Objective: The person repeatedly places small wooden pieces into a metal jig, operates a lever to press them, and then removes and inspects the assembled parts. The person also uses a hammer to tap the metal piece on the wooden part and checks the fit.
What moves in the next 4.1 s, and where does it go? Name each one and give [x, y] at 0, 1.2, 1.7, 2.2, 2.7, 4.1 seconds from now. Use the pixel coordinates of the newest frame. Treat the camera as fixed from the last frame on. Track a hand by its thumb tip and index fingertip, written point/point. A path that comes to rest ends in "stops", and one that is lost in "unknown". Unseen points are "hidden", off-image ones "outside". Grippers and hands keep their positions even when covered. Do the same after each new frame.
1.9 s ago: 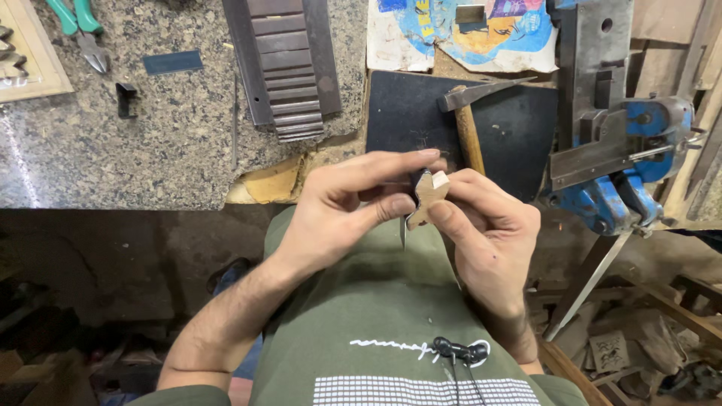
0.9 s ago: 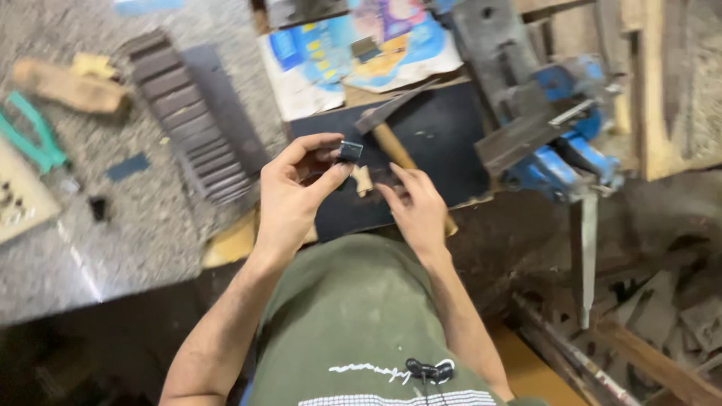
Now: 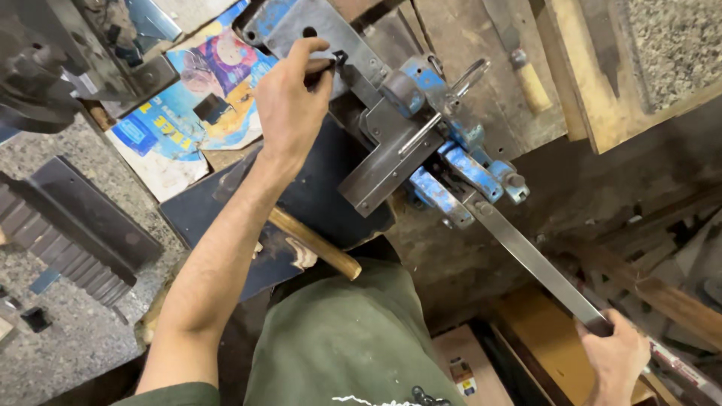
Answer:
bent blue steel strip: [333, 60] [345, 64] [353, 64] [284, 232] [77, 397] outside
butterfly-shaped wooden piece: [258, 246] [258, 246] hidden hidden hidden outside
long metal bender lever: [537, 265] [531, 262] [531, 271] [521, 372] outside outside
left hand: [329, 68]/[323, 46] [339, 75]/[344, 48] [347, 72]/[350, 50] [276, 243]/[279, 181] outside/[61, 375] outside
right hand: [576, 318]/[597, 321] [562, 309]/[576, 309] [555, 318]/[577, 310] [504, 273]/[516, 259] [242, 253]/[238, 228] outside

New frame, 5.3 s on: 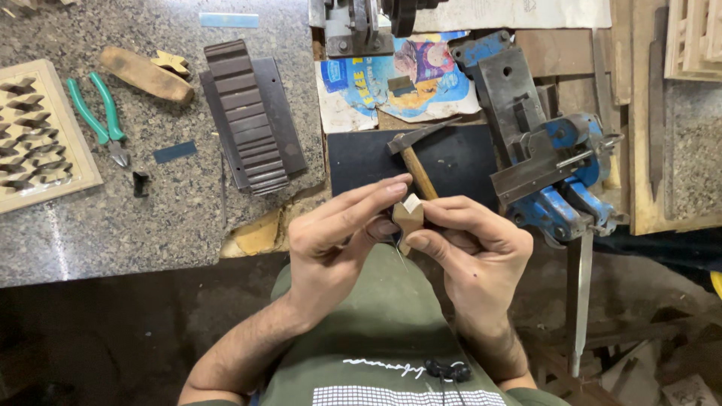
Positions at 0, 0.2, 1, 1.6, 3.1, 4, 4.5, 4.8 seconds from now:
bent blue steel strip: [397, 231] [395, 234] [394, 217] [382, 221] [513, 107] [494, 110] [496, 109] [546, 115]
long metal bender lever: [582, 302] [582, 302] [582, 302] [582, 302] [534, 327] [528, 334] [530, 327] [538, 313]
left hand: [385, 225]/[400, 189] [384, 222]/[397, 187] [389, 238]/[393, 180] [380, 236]/[380, 212] [503, 119]/[504, 103] [484, 120]/[490, 107] [490, 118]/[498, 106] [538, 133]/[541, 110]
right hand: [414, 235]/[426, 207] [411, 241]/[425, 212] [410, 237]/[426, 204] [405, 229]/[407, 196] [546, 363]/[562, 369] [550, 372]/[560, 375] [549, 369]/[560, 368] [535, 344]/[549, 341]

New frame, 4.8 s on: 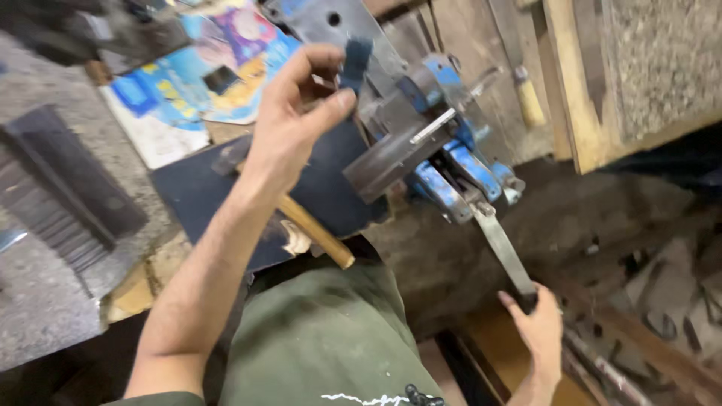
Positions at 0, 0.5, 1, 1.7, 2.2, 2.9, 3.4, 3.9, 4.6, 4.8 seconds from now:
bent blue steel strip: [354, 65] [139, 243] [76, 343] [101, 392] outside [106, 371] [127, 392] [129, 393] [134, 390] outside
butterfly-shaped wooden piece: hidden hidden [242, 246] [152, 390] outside [147, 340] [177, 347] [160, 379] [154, 395] [193, 375]
long metal bender lever: [504, 257] [498, 305] stops
left hand: [352, 96]/[345, 60] [119, 263]/[123, 201] [57, 357]/[58, 306] [111, 399]/[76, 373] outside [101, 389]/[85, 326] [139, 381]/[80, 360] [139, 366]/[77, 383] [145, 393]/[114, 359] [150, 402]/[125, 343]
right hand: [505, 291]/[524, 282] [246, 248]/[252, 216] [233, 237]/[232, 225] outside/[153, 353] outside/[129, 398] [164, 350]/[148, 327] [184, 356]/[180, 327] [170, 395]/[170, 370] outside [215, 369]/[184, 373]

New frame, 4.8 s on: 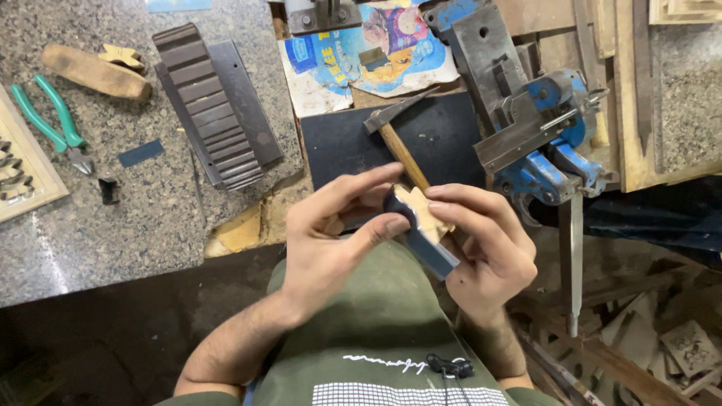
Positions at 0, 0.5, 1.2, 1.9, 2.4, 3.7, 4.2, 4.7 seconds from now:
bent blue steel strip: [420, 237] [432, 175] [435, 190] [433, 185] [433, 205] [481, 68] [478, 68] [475, 70]
butterfly-shaped wooden piece: [425, 217] [432, 193] [436, 211] [438, 204] [432, 225] hidden hidden hidden
long metal bender lever: [575, 263] [575, 263] [575, 263] [575, 263] [575, 263] [516, 268] [505, 295] [503, 291]
left hand: [401, 224]/[394, 172] [396, 218]/[402, 188] [396, 226]/[397, 176] [386, 206]/[388, 192] [392, 198]/[393, 194] [457, 82]/[462, 69] [456, 74]/[461, 63] [453, 76]/[462, 63]
right hand: [433, 221]/[440, 202] [436, 199]/[449, 175] [442, 219]/[460, 198] [434, 207]/[449, 188] [427, 220]/[447, 200] [510, 308]/[522, 312] [530, 344]/[546, 341] [522, 332]/[533, 334]

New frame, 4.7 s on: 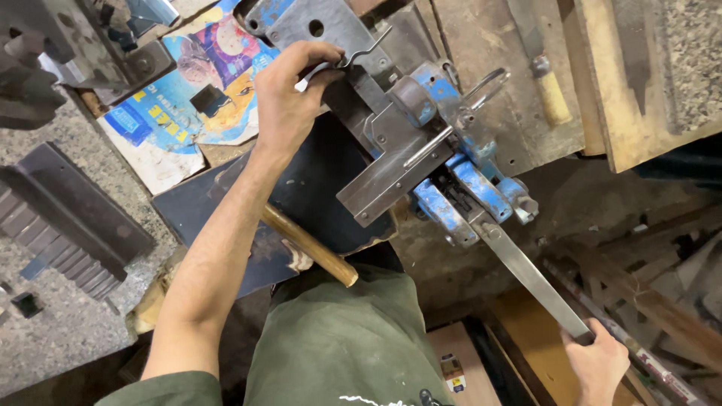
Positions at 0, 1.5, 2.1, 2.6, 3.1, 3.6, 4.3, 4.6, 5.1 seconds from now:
bent blue steel strip: [361, 52] [362, 54] [350, 63] [352, 34] [118, 280] outside outside outside outside
long metal bender lever: [532, 279] [530, 278] [529, 277] [543, 271] [504, 396] stops
left hand: [333, 72]/[331, 55] [335, 75]/[335, 63] [342, 69]/[339, 52] [333, 63]/[333, 36] [112, 338]/[116, 265] outside outside outside outside/[127, 398]
right hand: [561, 326]/[579, 326] [556, 323]/[573, 329] [552, 324]/[569, 326] [564, 327]/[583, 323] [425, 288]/[435, 275] [240, 249]/[241, 222] outside outside outside

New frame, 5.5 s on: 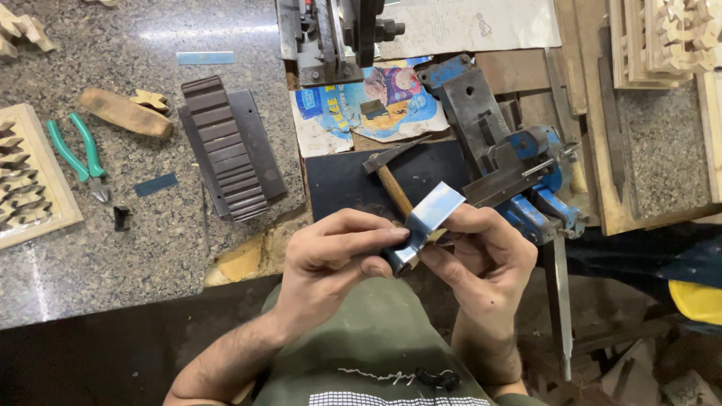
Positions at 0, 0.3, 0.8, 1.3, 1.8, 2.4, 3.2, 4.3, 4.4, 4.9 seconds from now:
bent blue steel strip: [423, 223] [423, 203] [424, 204] [415, 205] [391, 214] [375, 221] [308, 194] [246, 208] [245, 204] [268, 196]
butterfly-shaped wooden piece: [426, 242] [421, 225] [422, 231] [412, 231] [393, 227] [372, 233] [348, 217] [327, 203] stops
wooden-handled hammer: [395, 192] [395, 192] [395, 192] [395, 192] [395, 192] [395, 192] [395, 192] [389, 191] [394, 193] [340, 230]
left hand: [386, 265]/[398, 232] [391, 245]/[401, 216] [393, 244]/[404, 221] [386, 246]/[396, 221] [365, 229]/[372, 203] [352, 227]/[360, 209] [294, 210]/[294, 198] [254, 224]/[253, 217] [255, 221]/[255, 217] [270, 217]/[266, 215]
right hand: [430, 249]/[445, 222] [423, 238]/[440, 203] [427, 243]/[441, 216] [418, 242]/[434, 218] [391, 230]/[403, 215] [376, 235]/[386, 226] [353, 215]/[356, 208] [388, 205]/[396, 178] [390, 200]/[393, 174] [349, 260]/[353, 222]

